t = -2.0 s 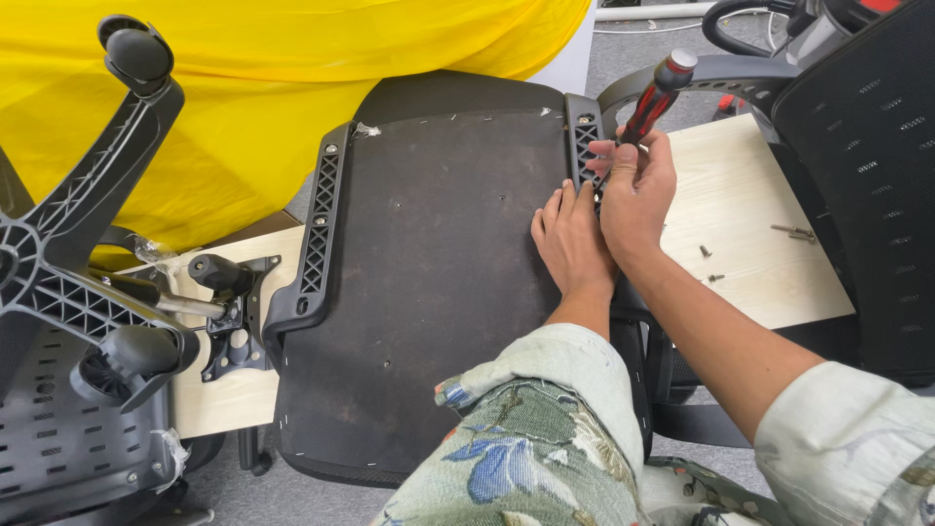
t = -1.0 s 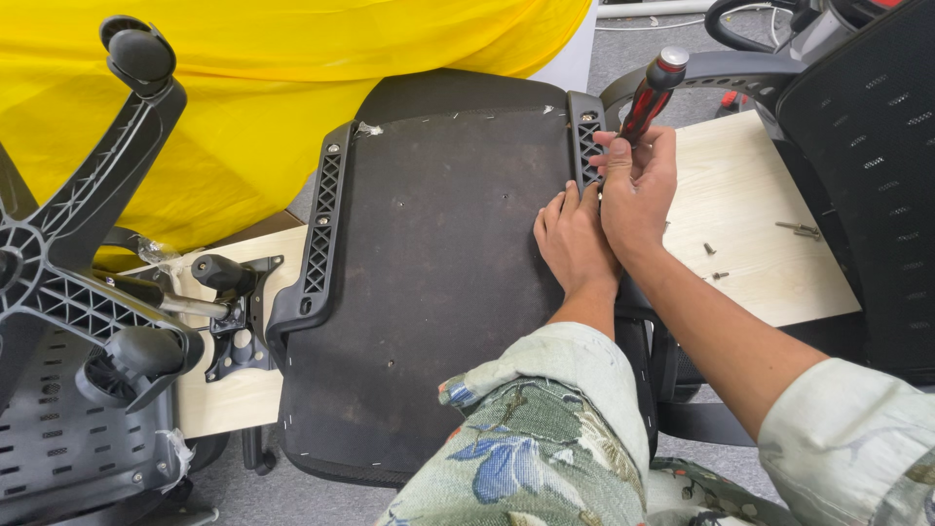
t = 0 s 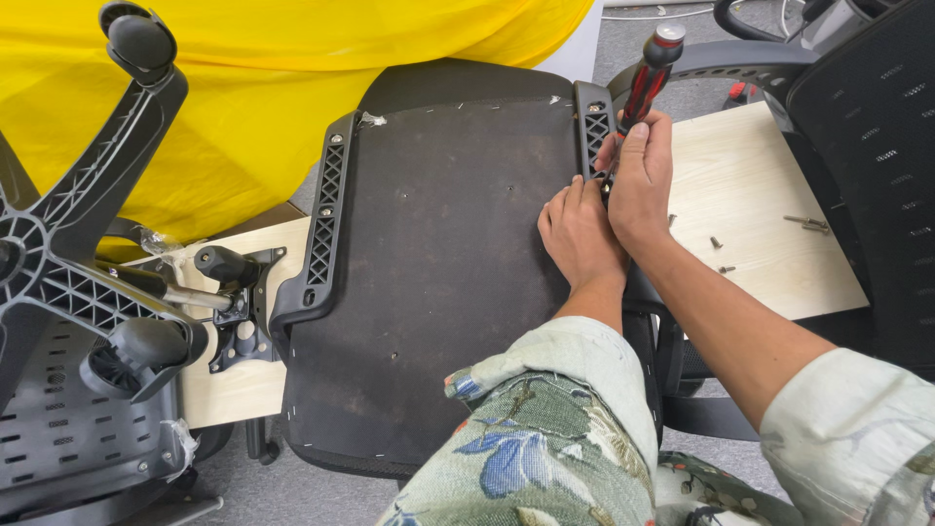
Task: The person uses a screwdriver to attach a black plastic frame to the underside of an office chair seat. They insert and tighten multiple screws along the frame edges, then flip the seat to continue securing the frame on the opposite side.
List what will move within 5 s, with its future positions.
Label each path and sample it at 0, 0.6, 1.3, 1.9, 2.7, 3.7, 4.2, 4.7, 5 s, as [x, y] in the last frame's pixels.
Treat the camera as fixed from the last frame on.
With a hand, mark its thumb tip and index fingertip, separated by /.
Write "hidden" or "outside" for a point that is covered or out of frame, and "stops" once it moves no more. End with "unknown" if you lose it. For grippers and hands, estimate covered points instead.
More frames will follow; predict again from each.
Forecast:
red and black screwdriver: [640, 96] [675, 102] [653, 101] [665, 107] [673, 115] [661, 117] [674, 112] [655, 109] [653, 107]
left hand: [611, 200]/[596, 182] [605, 201]/[590, 185] [611, 206]/[589, 185] [608, 202]/[594, 178] [612, 206]/[596, 178] [611, 195]/[599, 174] [611, 174]/[618, 170] [620, 176]/[611, 179] [627, 181]/[611, 183]
right hand: [642, 126]/[621, 123] [646, 124]/[652, 118] [629, 124]/[626, 112] [653, 136]/[637, 123] [628, 136]/[667, 121] [634, 150]/[635, 129] [629, 133]/[643, 118] [622, 125]/[710, 30] [639, 111]/[670, 72]

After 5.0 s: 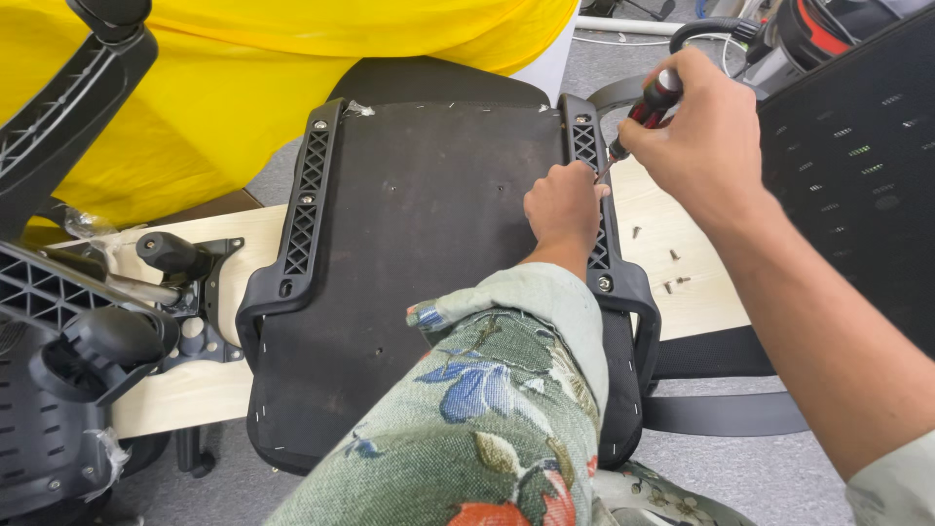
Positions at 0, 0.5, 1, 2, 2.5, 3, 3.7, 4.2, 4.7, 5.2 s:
red and black screwdriver: [640, 120] [636, 130] [623, 137] [630, 143] [620, 147] [620, 141] [626, 136] stops
left hand: [606, 191]/[590, 192] [626, 238]/[590, 189] [631, 253]/[575, 188] [633, 272]/[567, 205] [635, 271]/[571, 208] [638, 268]/[575, 207] stops
right hand: [627, 123]/[657, 90] [637, 106]/[669, 129] [637, 140]/[660, 128] [636, 127]/[636, 125] [616, 144]/[621, 122] [619, 129]/[621, 126] [638, 137]/[612, 116] [598, 128]/[642, 129] [626, 151]/[605, 120] [623, 126]/[641, 140]

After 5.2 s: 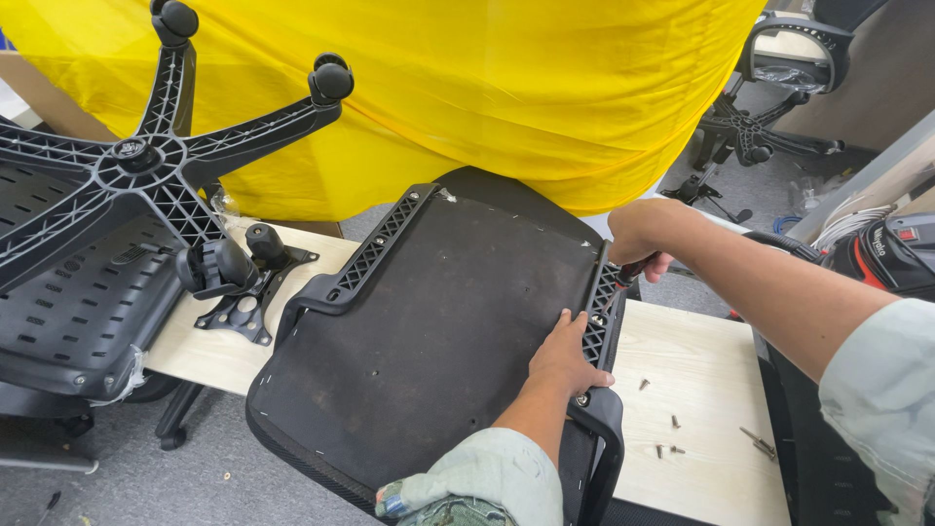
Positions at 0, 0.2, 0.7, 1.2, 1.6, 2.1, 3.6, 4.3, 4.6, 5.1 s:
red and black screwdriver: [628, 272] [627, 272] [628, 275] [626, 278] [624, 277] [620, 280] [612, 253] [605, 253] [603, 254] [588, 254]
left hand: [611, 386]/[578, 312] [610, 387]/[578, 311] [610, 386]/[578, 310] [609, 389]/[578, 313] [608, 389]/[577, 314] [609, 386]/[577, 311] [608, 293]/[601, 289] [592, 289]/[588, 297] stops
right hand: [627, 260]/[639, 276] [623, 263]/[636, 270] [621, 282]/[631, 265] [624, 275]/[625, 267] [625, 284]/[634, 274] [641, 280]/[649, 269] [613, 245]/[603, 225] [590, 268]/[607, 246] [584, 273]/[607, 262] [587, 276]/[602, 268]

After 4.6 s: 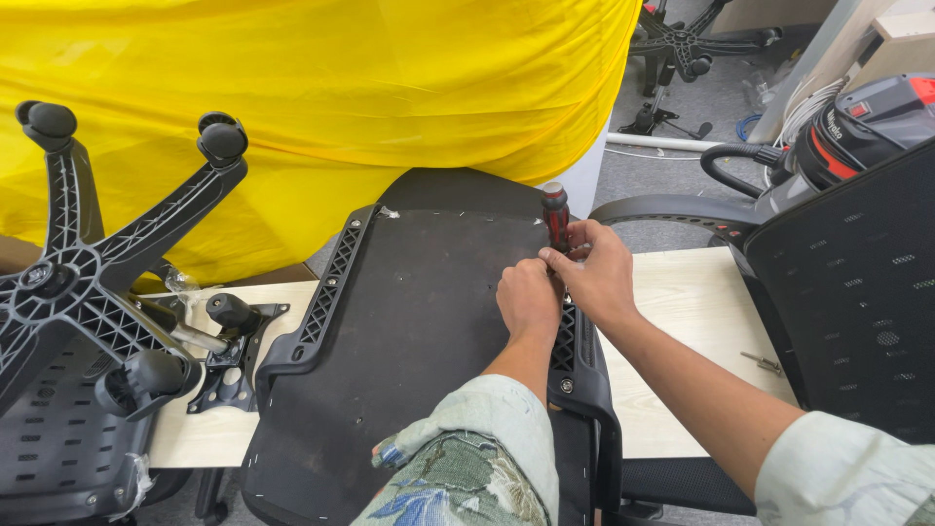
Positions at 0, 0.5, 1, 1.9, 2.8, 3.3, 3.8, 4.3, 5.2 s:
red and black screwdriver: [558, 229] [545, 232] [541, 251] [586, 227] [572, 228] [582, 229] [578, 226] [566, 223] [555, 221]
left hand: [556, 266]/[551, 279] [557, 271]/[554, 279] [577, 319]/[544, 281] [577, 322]/[534, 292] [580, 320]/[549, 287] stops
right hand: [544, 254]/[565, 236] [549, 255]/[563, 242] [545, 263]/[549, 251] [575, 255]/[586, 202] [564, 257]/[573, 223] [563, 260]/[571, 230] [554, 261]/[564, 229] [560, 259]/[562, 229] [545, 256]/[551, 225]

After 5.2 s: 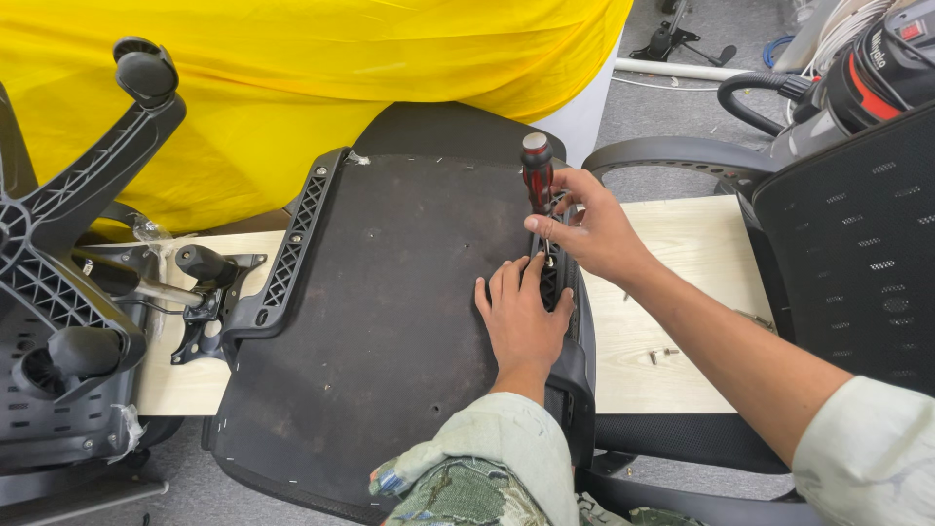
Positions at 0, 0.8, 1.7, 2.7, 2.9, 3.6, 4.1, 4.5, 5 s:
red and black screwdriver: [539, 184] [531, 184] [535, 186] [549, 174] [553, 170] [558, 164] [559, 169] [569, 166] [548, 173]
right hand: [527, 225]/[535, 188] [535, 209]/[536, 201] [542, 205]/[539, 201] [561, 199]/[551, 194] [550, 202]/[554, 192] [548, 194]/[559, 188] [569, 183]/[541, 190] [552, 191]/[551, 188] [538, 212]/[553, 152]

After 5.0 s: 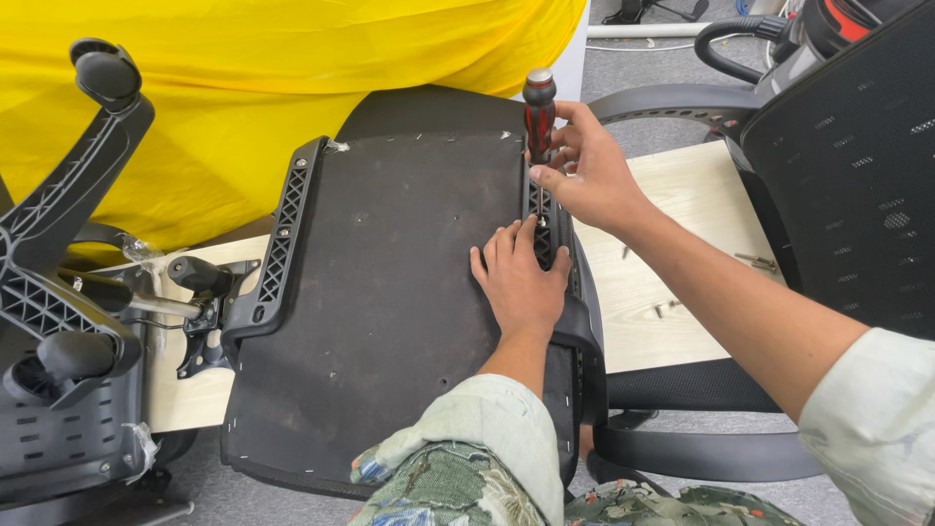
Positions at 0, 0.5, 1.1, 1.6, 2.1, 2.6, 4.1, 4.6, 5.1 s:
red and black screwdriver: [539, 134] [560, 128] [552, 132] [558, 128] [559, 126] [567, 127] [536, 136] [547, 136] [540, 137]
right hand: [532, 175]/[543, 113] [538, 171]/[549, 130] [529, 173]/[553, 137] [532, 173]/[553, 120] [547, 171]/[552, 119] [543, 168]/[571, 117] [528, 176]/[537, 132] [528, 175]/[537, 138] [522, 177]/[532, 142]

